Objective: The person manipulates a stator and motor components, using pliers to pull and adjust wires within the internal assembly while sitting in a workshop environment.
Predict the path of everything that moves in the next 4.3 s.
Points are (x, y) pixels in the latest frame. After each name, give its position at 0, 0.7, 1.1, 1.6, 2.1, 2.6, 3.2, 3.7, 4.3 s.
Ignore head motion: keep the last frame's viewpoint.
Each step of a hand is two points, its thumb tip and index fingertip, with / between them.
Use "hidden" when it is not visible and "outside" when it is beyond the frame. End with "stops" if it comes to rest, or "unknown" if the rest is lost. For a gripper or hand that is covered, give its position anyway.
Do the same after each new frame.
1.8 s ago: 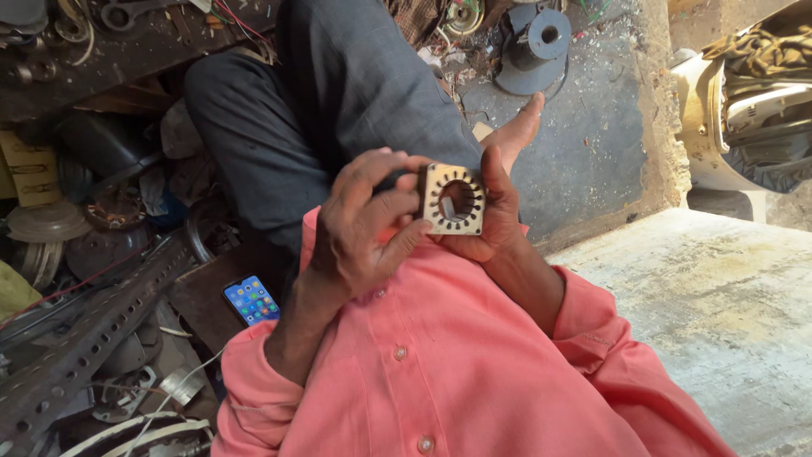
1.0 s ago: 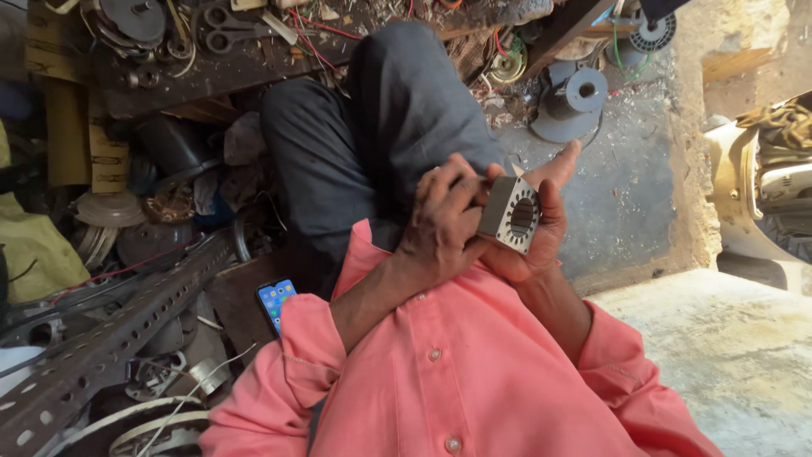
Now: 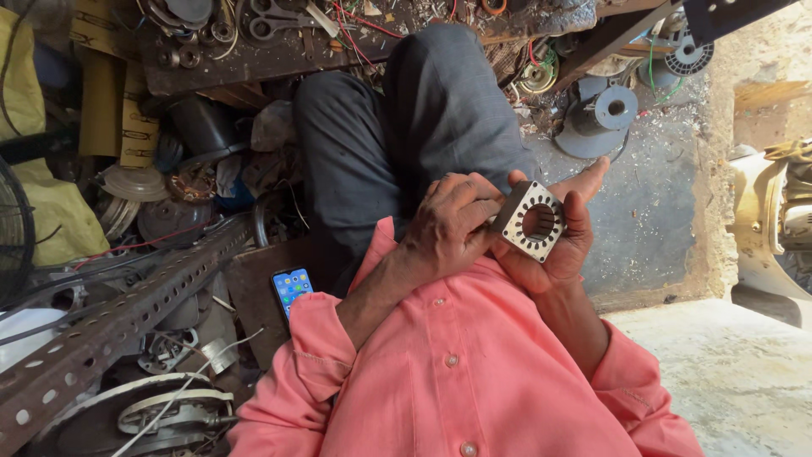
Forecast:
square slotted metal stator core: (532, 221) (512, 222) (515, 218) (526, 215) (507, 288) (516, 226) (506, 230) (517, 223) (520, 225)
small white folded insulation strip: hidden (472, 203) (469, 195) (466, 185) (467, 280) (470, 241) (478, 239) (484, 238) hidden
left hand: (496, 226)/(499, 211) (463, 192)/(464, 190) (466, 201)/(473, 193) (470, 204)/(485, 187) (467, 283)/(474, 268) (457, 249)/(455, 239) (463, 239)/(467, 228) (477, 248)/(476, 228) (477, 238)/(479, 225)
right hand: (584, 194)/(518, 180) (546, 205)/(496, 178) (547, 198)/(494, 175) (555, 199)/(507, 173) (527, 266)/(492, 254) (588, 205)/(501, 170) (536, 251)/(492, 174) (580, 220)/(507, 167) (568, 230)/(507, 168)

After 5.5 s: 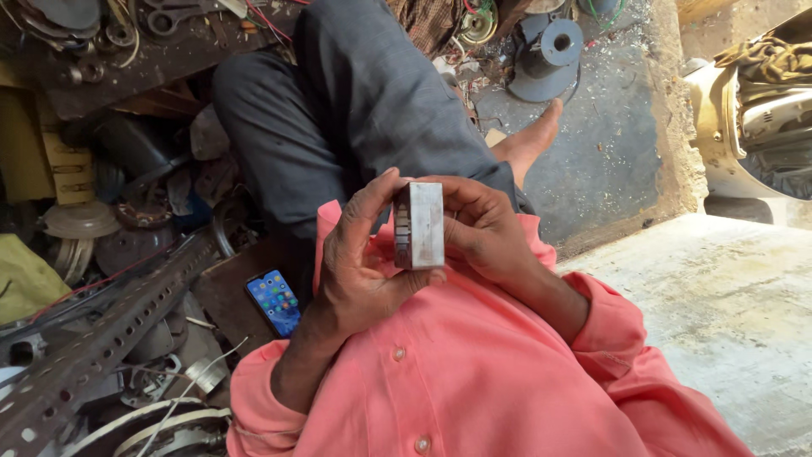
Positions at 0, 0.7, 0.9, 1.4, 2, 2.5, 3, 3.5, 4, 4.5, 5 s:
square slotted metal stator core: (420, 225) (445, 211) (444, 214) (447, 213) (405, 208) (392, 214) (388, 212) (403, 219) (418, 225) (437, 225) (440, 222)
left hand: (445, 279)/(391, 174) (401, 222)/(401, 210) (402, 224)/(403, 211) (402, 228)/(403, 205) (412, 264)/(379, 169) (390, 263)/(369, 164) (388, 263)/(366, 165) (401, 291)/(365, 171) (420, 299)/(380, 182) (440, 271)/(410, 191) (405, 216)/(396, 217)
right hand: (434, 216)/(419, 184) (437, 207)/(422, 176) (437, 208)/(422, 177) (437, 206)/(422, 181) (432, 213)/(416, 197) (429, 231)/(421, 217) (418, 229)/(415, 217) (437, 221)/(425, 204) (439, 225)/(431, 203) (438, 221)/(420, 189) (437, 210)/(424, 182)

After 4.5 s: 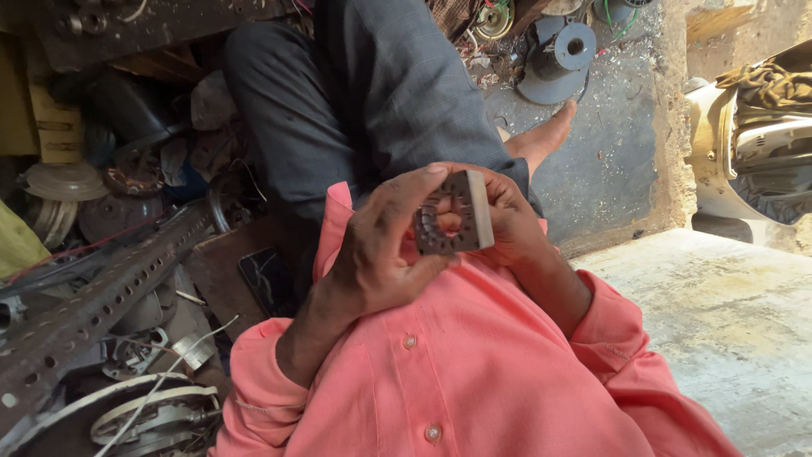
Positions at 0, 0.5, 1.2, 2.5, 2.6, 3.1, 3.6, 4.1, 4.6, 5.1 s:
square slotted metal stator core: (453, 212) (453, 210) (462, 213) (445, 201) (443, 200) (354, 180) (367, 186) (378, 185) (384, 181) (377, 177)
small white folded insulation strip: hidden hidden hidden hidden hidden (442, 187) (443, 184) (412, 207) hidden hidden
left hand: (453, 258)/(435, 173) (422, 199)/(413, 200) (459, 248)/(459, 171) (460, 239)/(422, 152) (460, 242)/(410, 146) (322, 218)/(363, 133) (325, 201)/(377, 132) (356, 212)/(385, 134) (380, 216)/(384, 136) (382, 214)/(374, 130)
right hand: (452, 208)/(436, 174) (450, 197)/(440, 167) (458, 184)/(437, 176) (444, 190)/(436, 179) (443, 191)/(438, 179) (465, 182)/(458, 172) (459, 184)/(451, 176) (422, 207)/(423, 203) (412, 219)/(409, 203) (414, 211)/(406, 191)

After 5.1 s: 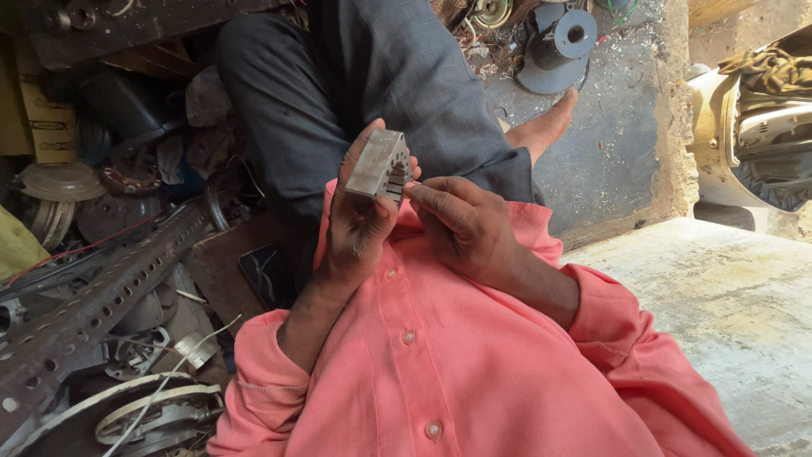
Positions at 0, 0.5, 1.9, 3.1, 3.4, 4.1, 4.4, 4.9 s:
square slotted metal stator core: (379, 173) (392, 171) (379, 174) (407, 193) (411, 195) (411, 194) (445, 194) (451, 193)
left hand: (385, 209)/(375, 125) (403, 213)/(384, 124) (384, 216)/(373, 122) (412, 258)/(403, 141) (405, 258)/(409, 136) (406, 255)/(412, 138) (469, 250)/(438, 143) (419, 178)/(412, 176)
right hand: (417, 206)/(408, 186) (411, 207)/(411, 195) (423, 213)/(428, 202) (439, 209)/(423, 171) (441, 211)/(416, 158) (438, 210)/(420, 153) (429, 195)/(413, 162) (445, 178)/(428, 140)

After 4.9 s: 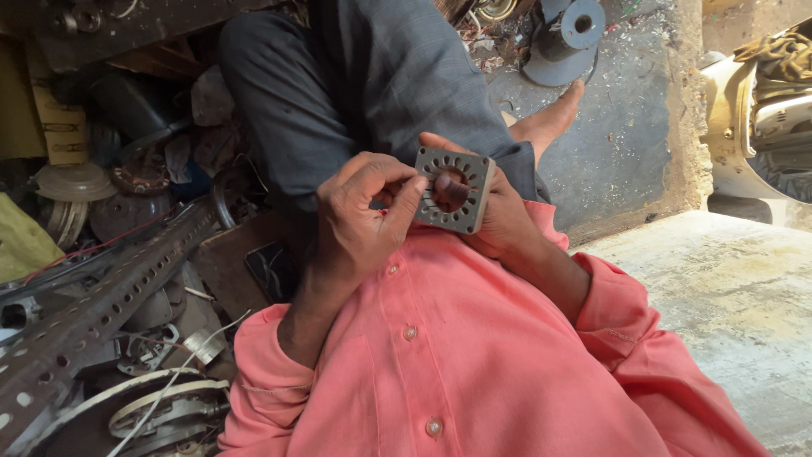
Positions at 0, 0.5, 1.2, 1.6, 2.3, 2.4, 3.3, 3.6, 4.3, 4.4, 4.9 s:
square slotted metal stator core: (452, 190) (453, 193) (454, 181) (458, 180) (440, 207) (437, 208) (427, 202) (410, 190) (376, 190) (381, 189) (386, 189)
left hand: (417, 176)/(410, 174) (411, 180)/(399, 165) (446, 224)/(430, 171) (440, 224)/(432, 170) (443, 230)/(437, 165) (444, 229)/(434, 165) (440, 227)/(414, 159) (439, 240)/(395, 143) (387, 247)/(365, 137) (396, 250)/(371, 138) (405, 250)/(376, 141)
right hand: (445, 176)/(428, 137) (446, 179)/(427, 144) (450, 174)/(424, 146) (456, 170)/(432, 146) (436, 187)/(433, 182) (436, 190)/(432, 184) (441, 183)/(434, 174) (445, 181)/(439, 178) (439, 197)/(435, 194) (435, 193)/(428, 191) (430, 200)/(421, 191)

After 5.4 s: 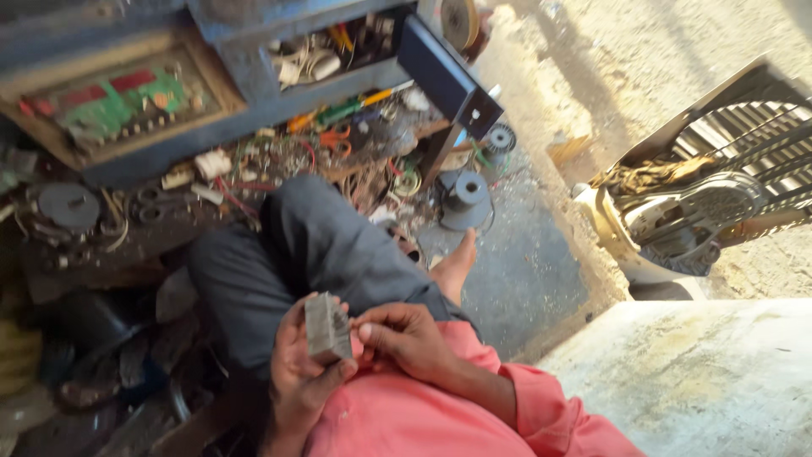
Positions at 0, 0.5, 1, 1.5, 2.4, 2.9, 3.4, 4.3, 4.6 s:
square slotted metal stator core: (327, 330) (329, 335) (333, 336) (331, 337) (255, 340) (247, 329) (225, 335) (321, 267) (286, 191)
small white folded insulation strip: (357, 338) (360, 337) hidden hidden (356, 300) hidden hidden (367, 288) (385, 263)
left hand: (354, 366)/(315, 297) (352, 373)/(317, 304) (355, 374)/(319, 303) (358, 377)/(320, 304) (209, 353)/(268, 317) (233, 343)/(248, 305) (198, 349)/(240, 293) (344, 279)/(302, 248) (288, 205)/(277, 167)
right hand: (364, 328)/(356, 325) (362, 345)/(351, 336) (363, 349)/(359, 340) (363, 350)/(358, 337) (366, 287)/(363, 289) (313, 304)/(311, 299) (321, 315)/(317, 313) (373, 286)/(362, 277) (393, 258)/(382, 250)

